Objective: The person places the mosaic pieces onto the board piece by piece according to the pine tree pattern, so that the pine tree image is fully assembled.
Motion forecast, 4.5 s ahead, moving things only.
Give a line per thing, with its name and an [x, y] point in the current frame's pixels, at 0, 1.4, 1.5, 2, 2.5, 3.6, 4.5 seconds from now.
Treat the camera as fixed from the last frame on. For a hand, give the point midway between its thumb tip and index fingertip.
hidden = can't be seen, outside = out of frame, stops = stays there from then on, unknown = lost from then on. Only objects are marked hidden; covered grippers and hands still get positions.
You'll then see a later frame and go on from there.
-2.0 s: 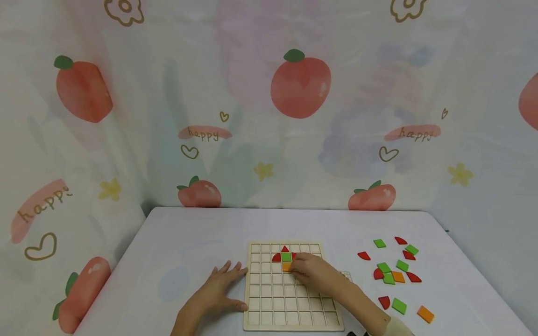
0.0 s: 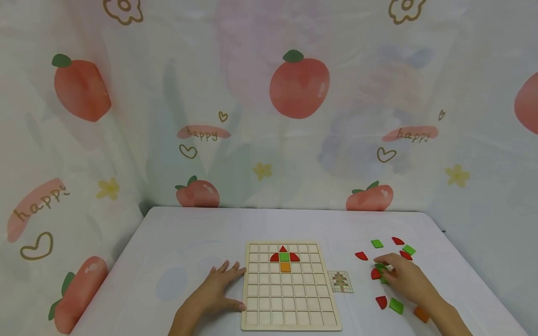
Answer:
green square tile: [380, 267] [379, 264] [377, 263] [359, 262] [336, 264] [297, 267] [296, 267]
right hand: [385, 268] [386, 267] [385, 266] [368, 265] [346, 267] [308, 271] [332, 268]

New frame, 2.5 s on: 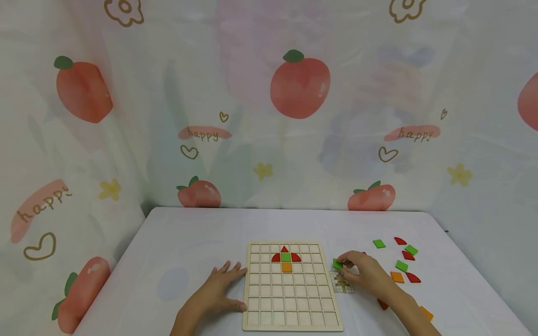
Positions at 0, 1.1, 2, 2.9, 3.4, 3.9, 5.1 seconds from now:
green square tile: [338, 264] [298, 267] stops
green square tile: [387, 281] [387, 281] [387, 281] [387, 281] [388, 280] [388, 280] [364, 278]
right hand: [347, 267] [310, 271] [333, 268] [374, 272] [388, 278] [392, 281] [368, 280]

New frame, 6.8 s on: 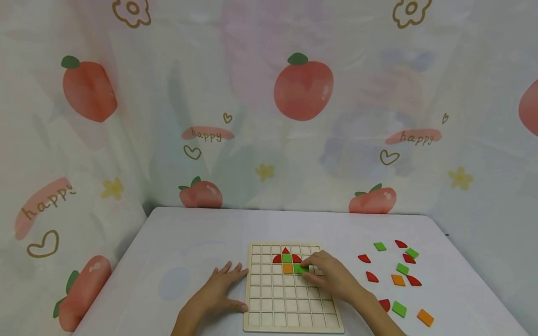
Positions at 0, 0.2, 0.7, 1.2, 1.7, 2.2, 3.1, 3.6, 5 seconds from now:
green square tile: [303, 271] [297, 270] [281, 269] stops
right hand: [311, 271] [302, 271] [289, 270] [285, 275] [305, 272] [329, 269] [369, 276] [376, 281] [375, 279]

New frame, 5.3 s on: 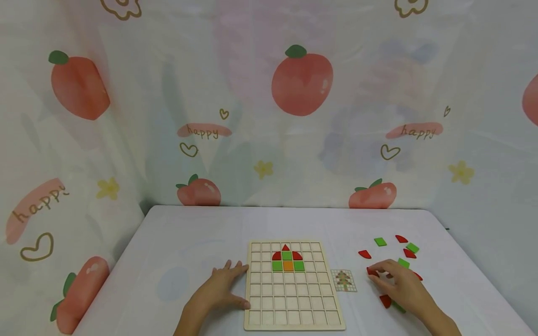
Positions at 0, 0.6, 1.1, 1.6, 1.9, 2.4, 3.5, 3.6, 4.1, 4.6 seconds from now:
red quarter-circle tile: [372, 272] [372, 271] [364, 271] [341, 266] [329, 264] [313, 265] [309, 267] stops
right hand: [376, 275] [376, 275] [368, 273] [346, 268] [335, 266] [318, 266] [352, 265] [358, 266] [374, 267] [374, 255]

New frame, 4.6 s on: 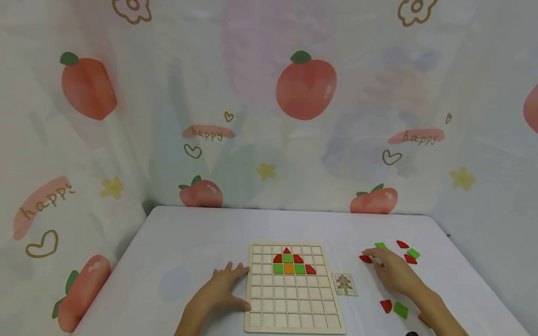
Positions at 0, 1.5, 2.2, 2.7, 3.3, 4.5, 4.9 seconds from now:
red quarter-circle tile: [366, 259] [365, 262] [343, 263] [325, 263] [297, 267] [267, 269] [268, 269]
right hand: [375, 260] [371, 267] [350, 265] [334, 265] [306, 269] [277, 273] [290, 272]

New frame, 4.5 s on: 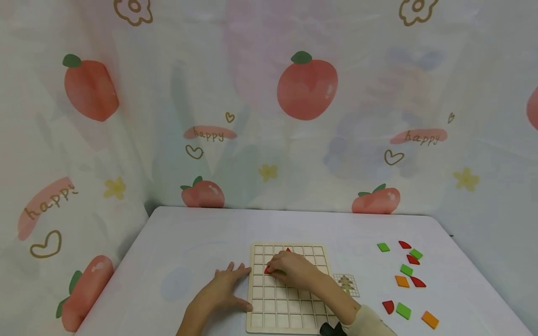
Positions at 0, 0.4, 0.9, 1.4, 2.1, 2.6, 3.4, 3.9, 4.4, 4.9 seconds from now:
green square tile: [407, 270] [407, 270] [407, 270] [407, 270] [407, 270] [406, 270] [405, 269] [390, 271] [368, 274] [348, 279]
right hand: [279, 273] [291, 272] [319, 274] [346, 274] [387, 269] [409, 273] [413, 271] [397, 273] [376, 278] [356, 280]

